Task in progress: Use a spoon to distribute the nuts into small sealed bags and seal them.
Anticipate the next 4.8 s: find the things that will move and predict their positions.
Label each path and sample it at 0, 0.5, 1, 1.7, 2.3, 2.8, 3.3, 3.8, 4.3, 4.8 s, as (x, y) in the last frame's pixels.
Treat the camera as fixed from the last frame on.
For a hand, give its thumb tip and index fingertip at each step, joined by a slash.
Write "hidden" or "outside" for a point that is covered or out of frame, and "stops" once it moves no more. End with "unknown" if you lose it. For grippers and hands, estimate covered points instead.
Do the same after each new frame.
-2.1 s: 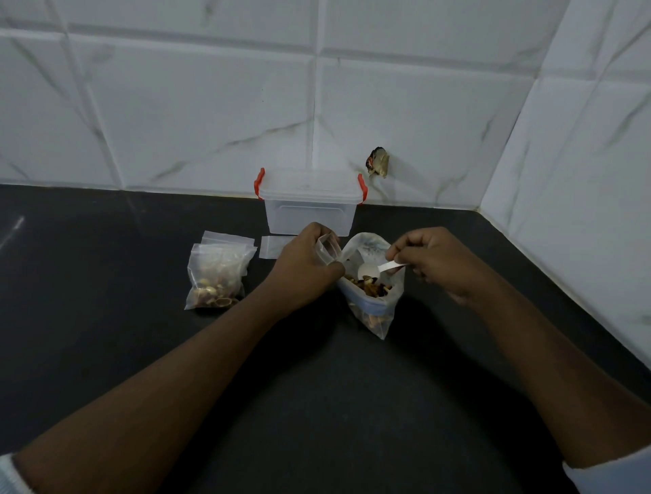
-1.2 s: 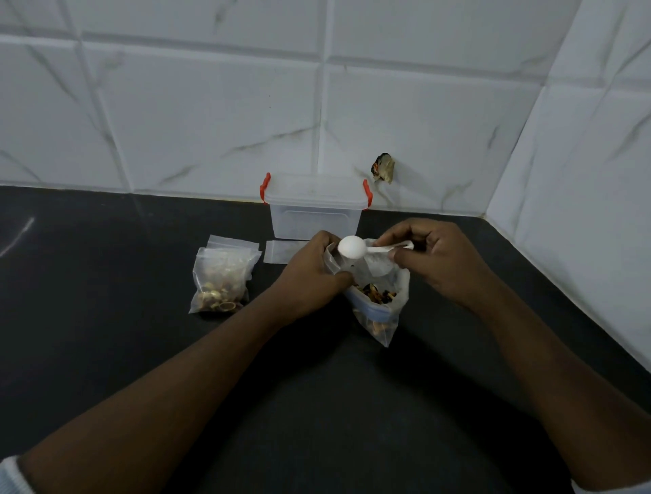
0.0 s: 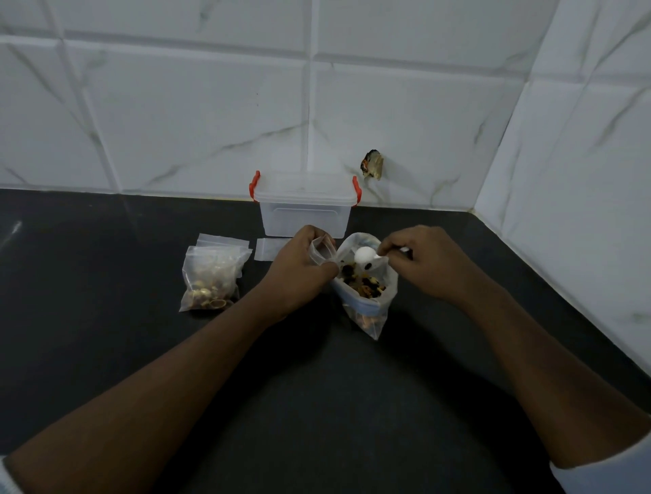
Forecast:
white plastic spoon: (379, 255) (374, 261) (380, 257) (381, 264) (378, 268) (378, 258) (344, 254) (362, 264) (383, 268) (380, 267)
right hand: (391, 252)/(375, 252) (386, 257)/(372, 261) (390, 252)/(379, 256) (393, 254)/(378, 258) (383, 254)/(371, 257) (391, 245)/(380, 248) (362, 255)/(351, 246) (372, 264)/(358, 262) (393, 258)/(382, 263) (393, 258)/(384, 260)

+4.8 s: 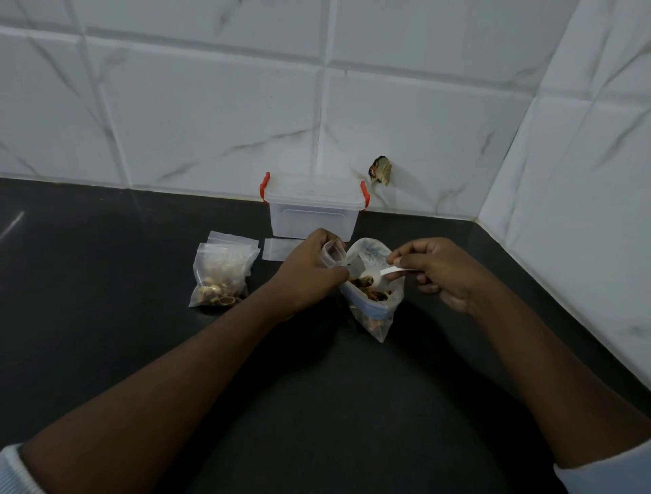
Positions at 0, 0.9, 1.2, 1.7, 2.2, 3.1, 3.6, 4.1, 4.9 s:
white plastic spoon: (387, 271) (364, 245) (368, 274) (386, 276) (384, 262) (388, 267) (386, 270) (381, 263) (377, 273)
right hand: (399, 263)/(390, 265) (381, 249)/(374, 241) (380, 273)/(363, 272) (395, 270)/(383, 272) (396, 258)/(387, 258) (400, 266)/(385, 264) (397, 266)/(384, 271) (389, 259)/(375, 261) (388, 264)/(378, 266)

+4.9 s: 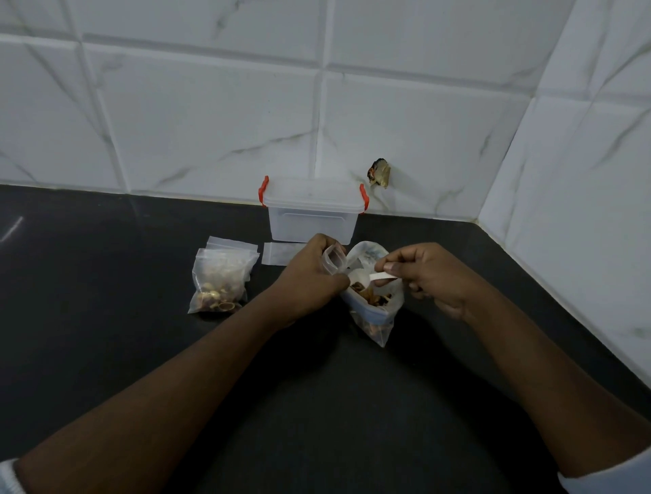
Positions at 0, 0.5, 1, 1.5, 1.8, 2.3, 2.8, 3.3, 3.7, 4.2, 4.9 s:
white plastic spoon: (377, 277) (373, 247) (376, 254) (368, 283) (390, 279) (377, 283) (384, 249) (365, 248) (386, 281) hidden hidden
small clear zip bag: (335, 263) (336, 263) (333, 263) (333, 263) (334, 264) (335, 264) (338, 264) (338, 261) (328, 266) (327, 272) (317, 284)
left hand: (348, 277)/(344, 248) (353, 277)/(346, 246) (349, 277)/(343, 250) (347, 278)/(344, 250) (347, 279)/(345, 251) (348, 279)/(346, 251) (351, 278)/(347, 250) (351, 276)/(342, 245) (369, 247)/(336, 240) (282, 201)/(318, 232) (277, 185)/(312, 220)
right hand: (388, 267)/(378, 270) (392, 247)/(380, 245) (391, 254)/(380, 250) (381, 277)/(367, 281) (401, 268)/(389, 275) (387, 271)/(376, 275) (400, 245)/(387, 245) (380, 251)/(371, 241) (391, 275)/(380, 270) (346, 258)/(342, 257) (334, 274)/(329, 279)

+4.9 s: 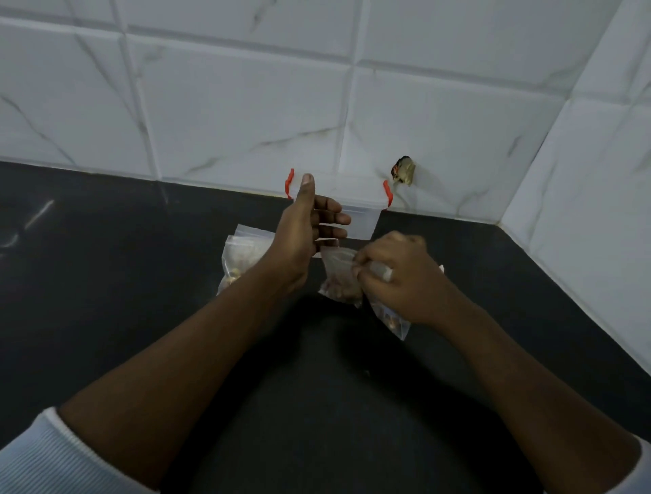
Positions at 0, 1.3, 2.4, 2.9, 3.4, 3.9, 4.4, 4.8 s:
small clear zip bag: (342, 275) (352, 250) (357, 250) (354, 266) (355, 256) (352, 257) stops
left hand: (309, 177)/(339, 213) (358, 278)/(357, 246) (344, 233)/(352, 245) (352, 250)/(357, 249) (342, 234)/(359, 236) (340, 231)/(357, 238) (337, 231)/(354, 237) (341, 235)/(346, 242)
right hand: (359, 266)/(353, 270) (361, 259)/(361, 239) (382, 243)/(382, 248) (361, 260)/(365, 253) (376, 237)/(373, 237) (376, 238)/(372, 240) (377, 238)/(371, 245) (378, 242)/(374, 249)

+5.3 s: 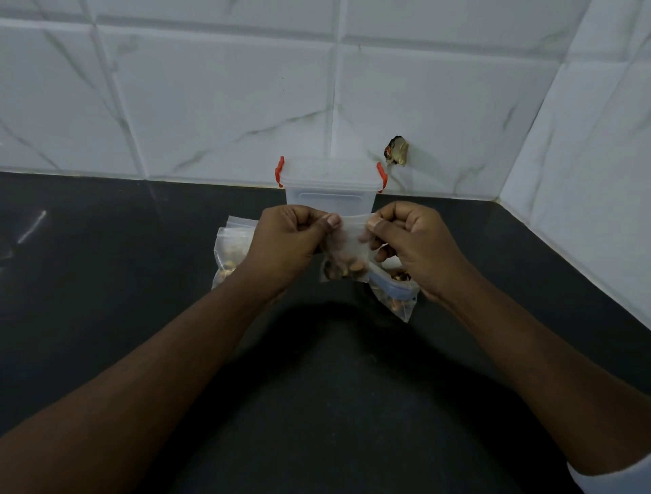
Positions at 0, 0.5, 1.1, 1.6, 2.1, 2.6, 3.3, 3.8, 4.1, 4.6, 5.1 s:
small clear zip bag: (347, 249) (344, 249) (344, 251) (353, 254) (351, 263) (352, 261) (354, 263) (355, 268) (353, 267) (346, 264) (347, 262)
left hand: (331, 219)/(336, 227) (333, 216)/(336, 229) (339, 229)/(322, 202) (341, 231)/(318, 196) (337, 240)/(319, 190) (337, 238)/(313, 179) (326, 240)/(307, 184) (335, 242)/(335, 221) (343, 241)/(339, 249) (331, 240)/(330, 244) (331, 241)/(327, 244)
right hand: (375, 223)/(370, 233) (371, 223)/(366, 235) (365, 225)/(360, 225) (371, 222)/(371, 233) (362, 236)/(360, 242) (365, 235)/(361, 240) (366, 237)/(363, 244) (357, 239)/(356, 247) (354, 241)/(355, 245) (367, 238)/(368, 242) (372, 236)/(372, 241)

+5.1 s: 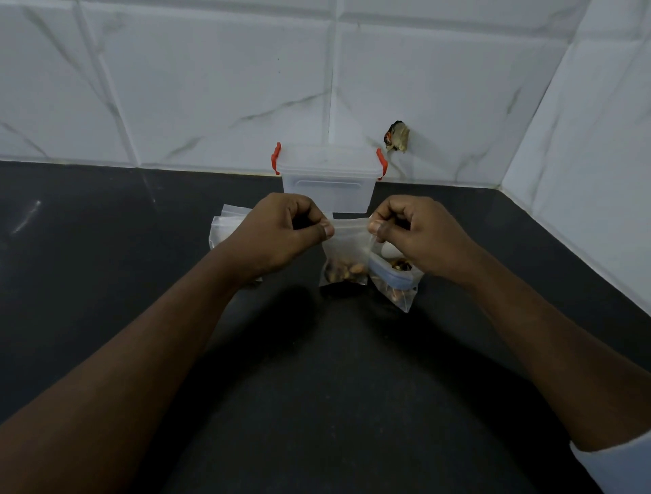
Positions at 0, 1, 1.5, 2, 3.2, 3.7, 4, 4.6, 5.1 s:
small clear zip bag: (346, 252) (333, 253) (347, 247) (347, 246) (243, 258) (258, 268) stops
small clear zip bag: hidden hidden hidden hidden (310, 224) (310, 224) (310, 224) (324, 216) (350, 228)
left hand: (329, 230)/(326, 233) (334, 225)/(332, 231) (325, 221)/(321, 226) (321, 223)/(319, 226) (215, 235)/(201, 236) (248, 176)/(243, 188) (289, 220)/(297, 209) (324, 185)/(328, 188) (346, 203)/(342, 189)
right hand: (372, 225)/(372, 229) (358, 227)/(360, 231) (370, 220)/(373, 225) (372, 221)/(375, 226) (358, 236)/(354, 241) (358, 233)/(355, 240) (361, 233)/(358, 240) (359, 233)/(349, 225) (357, 224)/(356, 205)

